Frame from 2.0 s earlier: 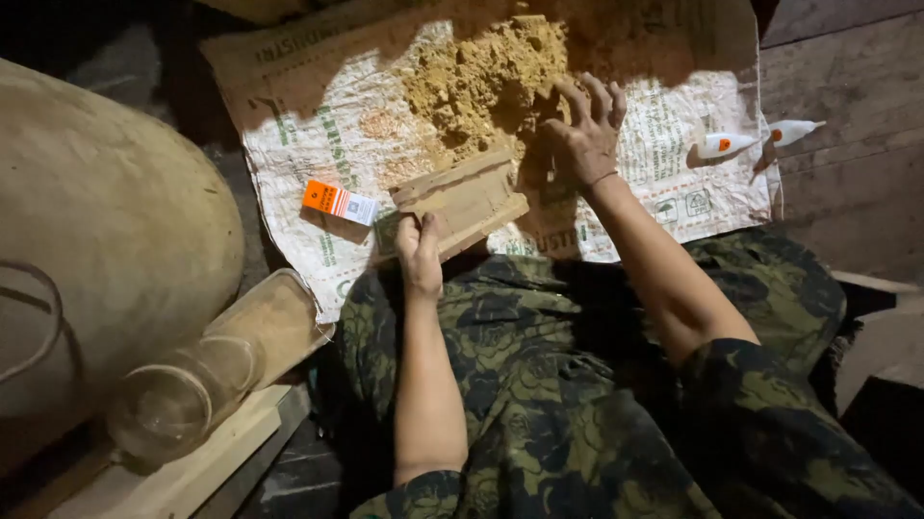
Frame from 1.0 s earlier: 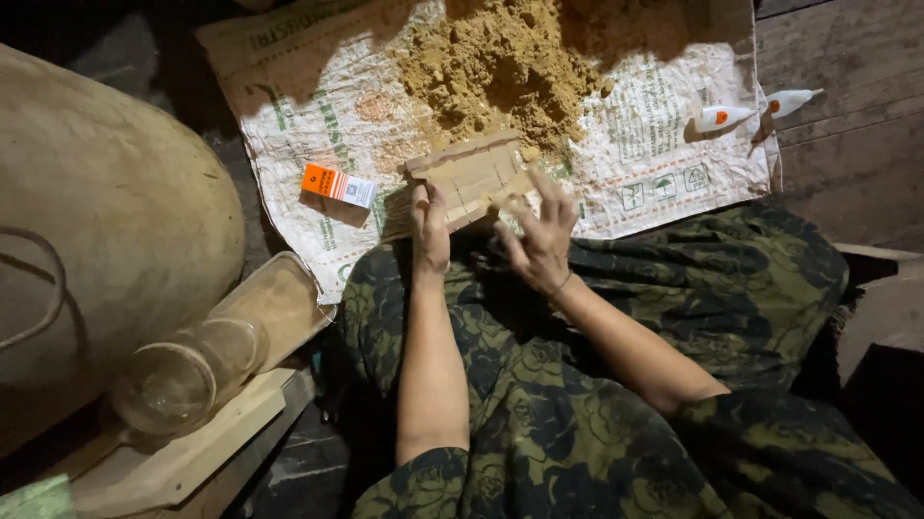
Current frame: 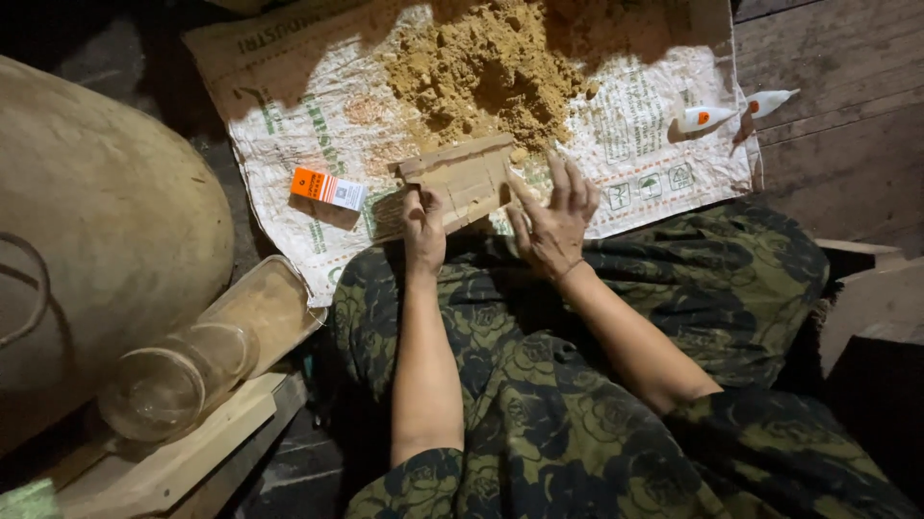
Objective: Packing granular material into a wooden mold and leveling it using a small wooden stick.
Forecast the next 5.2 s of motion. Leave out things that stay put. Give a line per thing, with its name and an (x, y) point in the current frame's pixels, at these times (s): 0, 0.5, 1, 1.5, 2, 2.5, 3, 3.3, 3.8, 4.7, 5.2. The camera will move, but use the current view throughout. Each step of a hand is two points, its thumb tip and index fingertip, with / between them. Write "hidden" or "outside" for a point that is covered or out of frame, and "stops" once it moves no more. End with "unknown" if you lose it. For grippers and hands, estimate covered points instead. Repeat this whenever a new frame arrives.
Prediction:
small wooden mold: (462, 183) (463, 181) (461, 182) (460, 183) (467, 186) (498, 193) (493, 187) (493, 188) (494, 188) (497, 190) (502, 186)
left hand: (429, 197)/(413, 177) (422, 189)/(419, 172) (417, 194)/(418, 182) (408, 189)/(414, 175) (404, 184)/(423, 171) (437, 189)/(440, 173) (436, 185)/(433, 163) (438, 188)/(436, 163) (434, 190)/(436, 165) (432, 181)/(433, 164) (425, 198)/(437, 179)
right hand: (508, 200)/(510, 179) (504, 209)/(509, 187) (502, 203)/(508, 184) (476, 226)/(479, 212) (565, 128)/(566, 126) (567, 127)/(570, 130) (503, 202)/(508, 203) (483, 239)/(485, 215) (489, 239)/(490, 227) (524, 185)/(530, 180) (564, 115)/(573, 123)

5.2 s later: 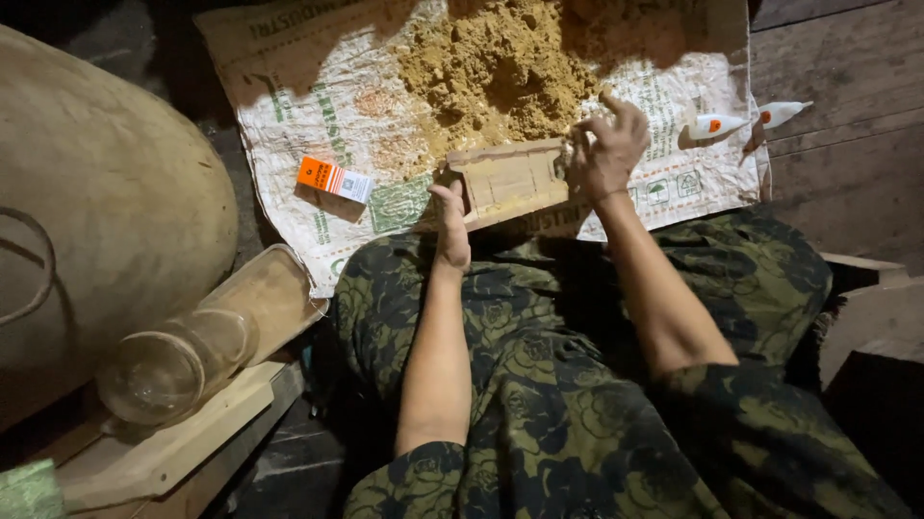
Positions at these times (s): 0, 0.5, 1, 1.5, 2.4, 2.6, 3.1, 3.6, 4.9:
left hand: (433, 191)/(444, 173) (440, 199)/(452, 172) (430, 185)/(466, 155) (435, 192)/(444, 173) (436, 192)/(445, 163) (436, 195)/(446, 164) (439, 195)/(447, 165) (437, 195)/(448, 165) (441, 199)/(450, 180)
right hand: (575, 115)/(584, 123) (476, 243)/(473, 226) (466, 239)/(461, 219) (493, 243)/(492, 229) (503, 227)/(499, 194) (506, 246)/(502, 226) (518, 223)/(517, 194) (518, 239)/(522, 213) (547, 220)/(558, 204)

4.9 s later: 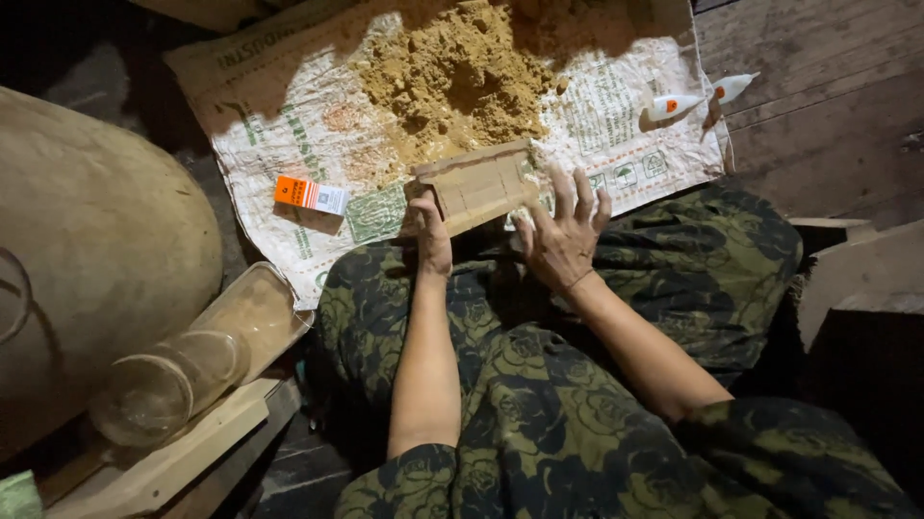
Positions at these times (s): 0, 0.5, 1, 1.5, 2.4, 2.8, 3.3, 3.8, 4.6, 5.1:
right hand: (517, 214)/(525, 197) (516, 211)/(531, 181) (511, 222)/(525, 195) (529, 215)/(549, 183) (524, 223)/(531, 191) (517, 220)/(528, 184) (488, 244)/(487, 217) (477, 240)/(475, 217) (452, 255)/(440, 236) (530, 103)/(532, 95)

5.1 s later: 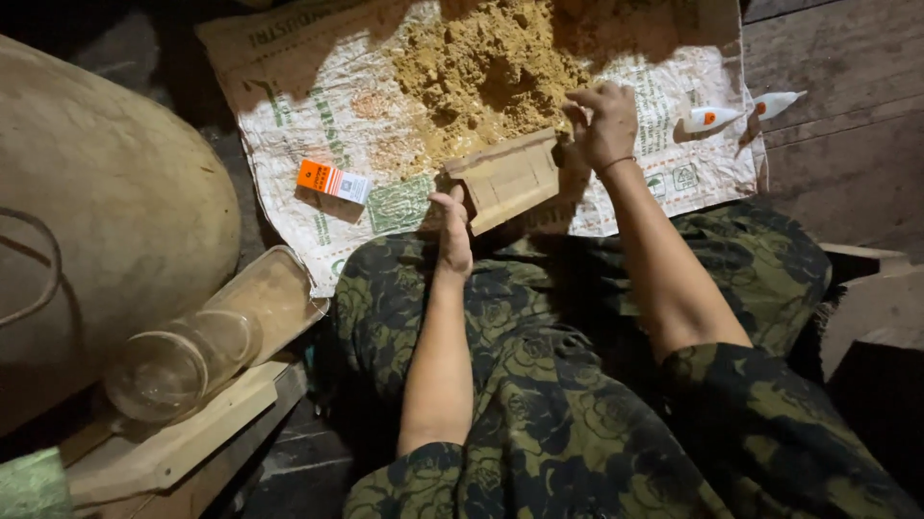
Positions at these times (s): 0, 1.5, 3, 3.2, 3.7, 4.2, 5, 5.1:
right hand: (563, 104)/(566, 96) (489, 238)/(488, 235) (565, 155)/(562, 157) (571, 134)/(571, 124) (580, 142)/(581, 153) (510, 234)/(496, 224) (527, 228)/(503, 224) (523, 228)/(502, 227)

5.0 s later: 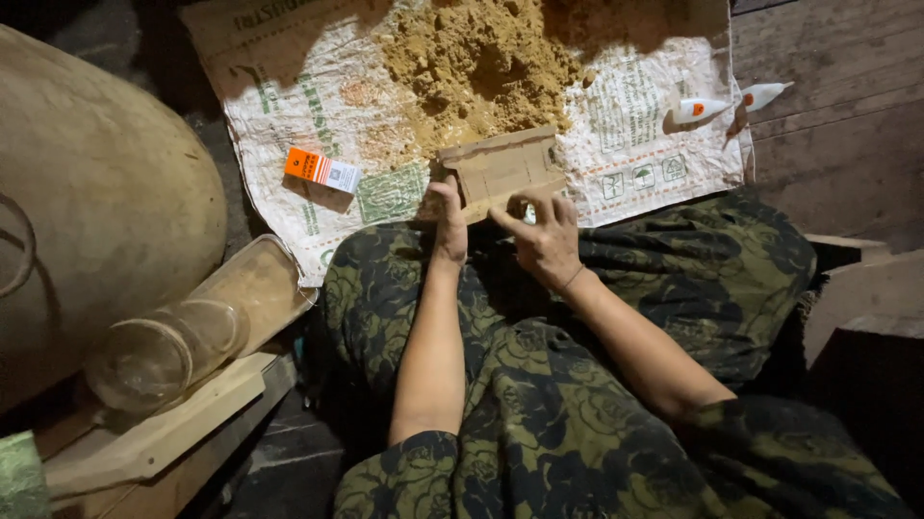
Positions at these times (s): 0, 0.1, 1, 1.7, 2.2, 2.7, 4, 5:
small white glue bottle: (700, 110) (700, 110) (700, 110) (697, 109) (682, 119) (520, 228) (487, 240) (498, 234)
right hand: (516, 219)/(493, 214) (513, 219)/(492, 217) (503, 223)/(485, 214) (692, 107)/(716, 109) (654, 126)/(663, 127) (516, 240)/(522, 217) (492, 241)/(488, 233) (507, 237)/(499, 232)

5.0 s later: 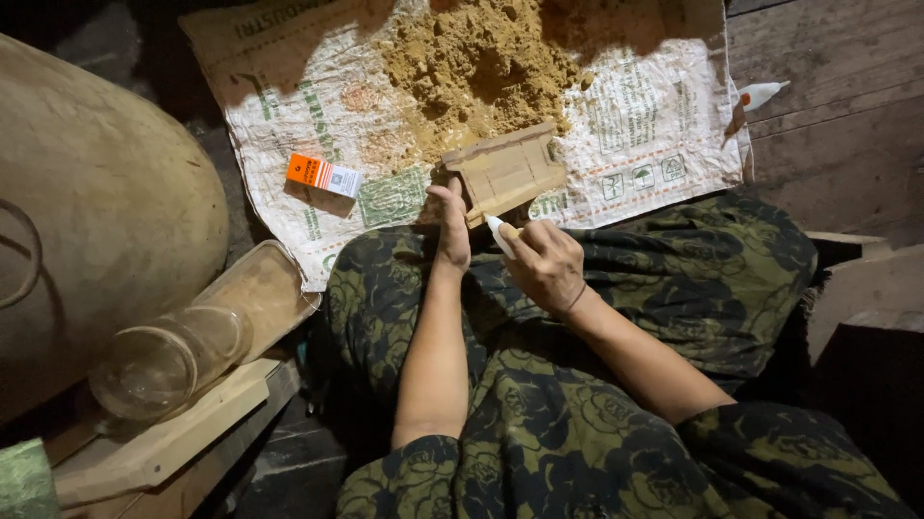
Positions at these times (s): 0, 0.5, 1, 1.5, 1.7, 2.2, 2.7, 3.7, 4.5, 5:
small white glue bottle: (502, 235) (512, 229) (521, 226) (532, 219) (535, 217) (543, 214) (554, 208) (566, 201) (608, 181) (615, 180)
left hand: (434, 193)/(454, 173) (434, 195)/(453, 173) (434, 194)/(452, 173) (434, 192)/(452, 176) (433, 192)/(453, 177) (431, 192)/(452, 177) (434, 197)/(452, 176) (433, 190)/(450, 177) (429, 190)/(451, 176) (341, 197)/(338, 159)
right hand: (510, 238)/(502, 233) (521, 238)/(510, 225) (525, 233)/(519, 221) (532, 226)/(528, 215) (538, 220)/(534, 213) (545, 221)/(541, 209) (554, 213)/(550, 203) (573, 207)/(564, 196) (594, 182)/(608, 173) (603, 179)/(620, 166)

